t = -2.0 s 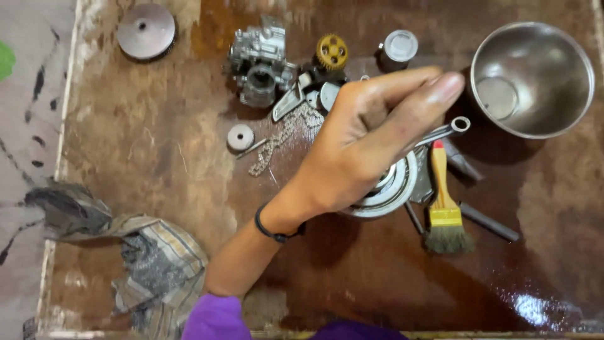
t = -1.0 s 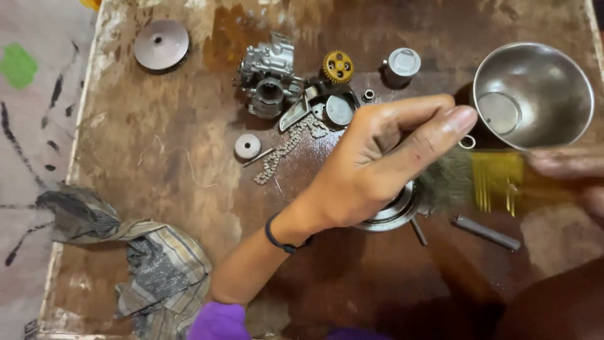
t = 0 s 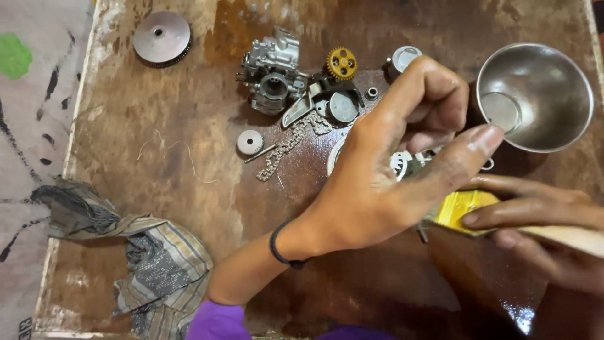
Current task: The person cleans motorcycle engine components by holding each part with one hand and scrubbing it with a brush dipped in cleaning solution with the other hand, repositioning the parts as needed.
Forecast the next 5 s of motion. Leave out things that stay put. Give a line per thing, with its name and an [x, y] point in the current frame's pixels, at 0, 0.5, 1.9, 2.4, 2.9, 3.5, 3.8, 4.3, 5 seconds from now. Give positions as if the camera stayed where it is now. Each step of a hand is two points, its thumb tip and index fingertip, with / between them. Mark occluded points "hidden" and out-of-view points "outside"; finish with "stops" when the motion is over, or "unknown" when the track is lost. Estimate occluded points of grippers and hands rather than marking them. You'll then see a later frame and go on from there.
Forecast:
yellow-handled paintbrush: hidden hidden hidden hidden [344, 295] hidden [516, 256] hidden [471, 287]
steel crankshaft with connecting rod: [379, 172] [378, 185] [390, 208] [372, 170] [337, 211] [371, 202] [377, 185] [371, 198] [368, 203]
left hand: [488, 158]/[447, 162] [438, 113]/[407, 159] [459, 219]/[433, 228] [487, 154]/[472, 160] [373, 121]/[428, 135] [476, 179]/[453, 209] [521, 215]/[513, 202] [501, 151]/[456, 174] [460, 152]/[445, 181]
right hand: [498, 231]/[474, 218] [462, 276]/[443, 260] [512, 244]/[475, 212] [472, 261]/[442, 221] [467, 228]/[440, 205] [473, 261]/[445, 234] [468, 299]/[436, 255] [484, 242]/[458, 215] [450, 322]/[419, 286]

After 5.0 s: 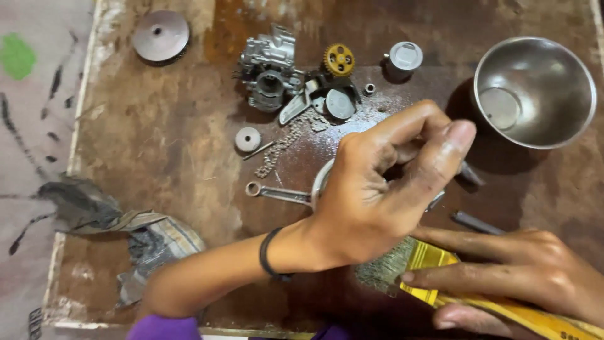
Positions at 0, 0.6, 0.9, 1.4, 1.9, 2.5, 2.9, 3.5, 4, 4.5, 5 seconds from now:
yellow-handled paintbrush: [453, 281] [512, 220] [465, 273] [494, 220] [487, 246] [486, 198] [466, 239] [470, 236] [449, 261] [505, 203] [469, 257]
steel crankshaft with connecting rod: [363, 196] [373, 204] [372, 192] [364, 196] [354, 198] [359, 207] [354, 194] [354, 192] [358, 187] [373, 192] [358, 199]
left hand: [457, 146]/[442, 176] [478, 282]/[453, 267] [477, 192]/[451, 184] [461, 211]/[440, 202] [435, 257]/[425, 238] [397, 267]/[407, 254] [459, 169]/[438, 179] [420, 175]/[407, 195] [415, 189]/[415, 202] [426, 270]/[424, 255] [462, 182]/[438, 199]
right hand: [446, 319]/[417, 282] [512, 250]/[484, 225] [467, 299]/[439, 264] [490, 258]/[458, 233] [491, 265]/[461, 238] [486, 282]/[453, 265] [474, 261]/[441, 239] [470, 246]/[443, 224] [455, 285]/[426, 261] [504, 243]/[474, 230] [471, 260]/[444, 237]

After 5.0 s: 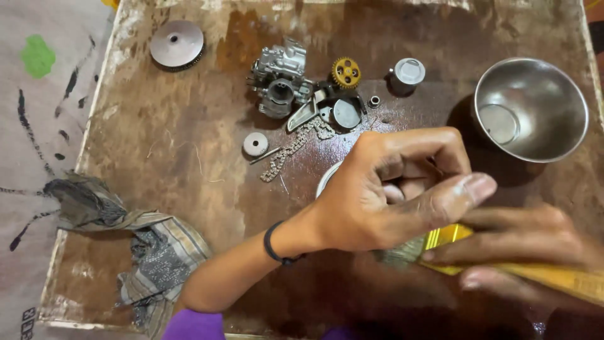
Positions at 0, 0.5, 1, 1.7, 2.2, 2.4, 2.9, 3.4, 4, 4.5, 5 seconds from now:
yellow-handled paintbrush: [472, 255] [463, 216] [481, 189] [490, 264] [483, 282] [480, 273] [493, 269] [504, 228] [442, 284] [485, 234] [491, 230]
steel crankshaft with connecting rod: [363, 198] [354, 198] [366, 218] [365, 219] [370, 208] [371, 198] [366, 213] [362, 212] [354, 195] [362, 200] [364, 211]
left hand: [469, 180]/[444, 197] [408, 172]/[404, 184] [405, 312]/[396, 273] outside/[401, 276] [429, 275]/[415, 248] [445, 219]/[413, 223] [474, 277]/[411, 264] [432, 273]/[408, 257] [438, 147]/[417, 161] [449, 190]/[419, 196] [440, 264]/[396, 242]
right hand: [474, 258]/[447, 236] [484, 255]/[458, 235] [499, 207]/[473, 213] [498, 313]/[460, 280] [490, 332]/[445, 297] outside/[438, 313] [514, 299]/[476, 272] [493, 207]/[468, 191] [439, 303]/[423, 277] [483, 268]/[448, 242] [483, 275]/[455, 259]

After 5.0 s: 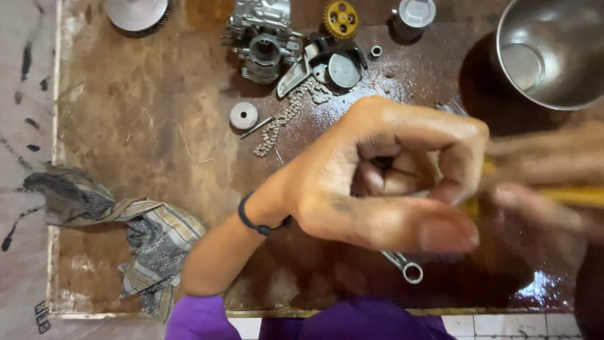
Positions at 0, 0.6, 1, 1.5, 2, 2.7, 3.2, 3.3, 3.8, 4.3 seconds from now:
yellow-handled paintbrush: [500, 189] [486, 147] [487, 219] [450, 214] [456, 186] [462, 197] [467, 165] [456, 220] [491, 173] [467, 193]
steel crankshaft with connecting rod: [359, 179] [331, 178] [351, 198] [338, 172] [333, 175] [326, 197] [324, 198] [329, 198] [333, 209] [336, 191]
left hand: [452, 237]/[398, 213] [394, 244]/[352, 212] [377, 310]/[336, 232] [461, 169]/[416, 175] [417, 97]/[387, 128] [413, 191]/[354, 200] [354, 183]/[344, 201] [361, 182]/[349, 200] [407, 237]/[357, 219] [390, 182]/[432, 173]
right hand: [490, 237]/[460, 222] [480, 166]/[456, 162] [492, 183]/[471, 186] [447, 236]/[425, 227] [458, 194]/[435, 184] [464, 178]/[444, 178] [452, 183]/[436, 191] [459, 183]/[436, 193] [462, 148]/[428, 133] [461, 208]/[449, 200]

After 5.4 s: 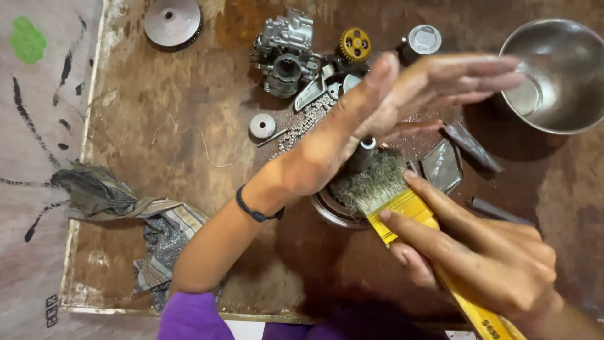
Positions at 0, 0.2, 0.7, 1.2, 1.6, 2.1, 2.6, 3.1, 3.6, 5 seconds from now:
yellow-handled paintbrush: [420, 231] [441, 221] [440, 227] [432, 238] [437, 243] [416, 258] [409, 255] [458, 233] [470, 191] [472, 170]
steel crankshaft with connecting rod: [355, 185] [356, 183] [362, 186] [363, 191] [363, 193] [358, 196] [367, 194] [369, 189] [367, 188] [349, 191]
left hand: [372, 67]/[470, 93] [352, 62]/[454, 64] [372, 67]/[477, 89] [369, 78]/[481, 101] [373, 81]/[492, 97] [356, 73]/[467, 66] [370, 74]/[487, 94] [395, 109]/[480, 118] [411, 135]/[437, 179] [416, 150]/[411, 174]
right hand: [413, 261]/[401, 223] [408, 253]/[408, 218] [409, 251]/[407, 216] [422, 258]/[425, 210] [412, 265]/[414, 228] [410, 283]/[403, 244] [439, 299]/[422, 249] [464, 268]/[441, 236] [469, 234]/[445, 224] [472, 170]/[449, 162]

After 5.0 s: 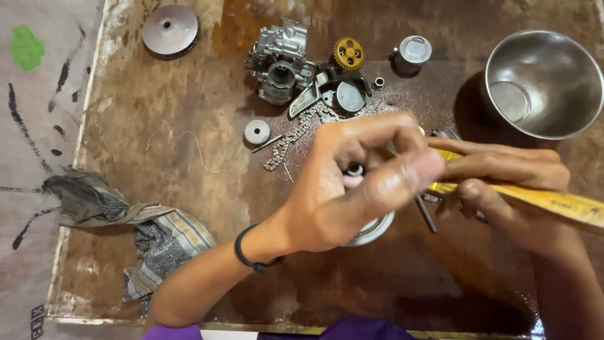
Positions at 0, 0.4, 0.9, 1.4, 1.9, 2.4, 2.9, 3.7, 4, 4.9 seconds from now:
yellow-handled paintbrush: [467, 179] [433, 289] [454, 251] [470, 233] [471, 262] [438, 238] [478, 250] [468, 177] [491, 178] [352, 214]
steel crankshaft with connecting rod: [351, 200] [353, 199] [354, 188] [353, 214] [350, 217] [352, 216] [338, 211] [356, 208] [364, 199] [300, 205]
left hand: [415, 162]/[410, 185] [415, 190]/[412, 204] [428, 149]/[406, 177] [405, 280]/[398, 259] [439, 321]/[424, 293] [427, 197]/[425, 207] [419, 272]/[411, 256] [414, 254]/[409, 250] [453, 187]/[430, 181] [268, 163]/[268, 194]
right hand: [467, 180]/[445, 172] [433, 302]/[418, 270] [452, 272]/[427, 244] [479, 271]/[444, 251] [470, 286]/[433, 256] [426, 242]/[420, 211] [460, 267]/[437, 236] [485, 177]/[458, 192] [478, 252]/[453, 232] [332, 224]/[317, 201]

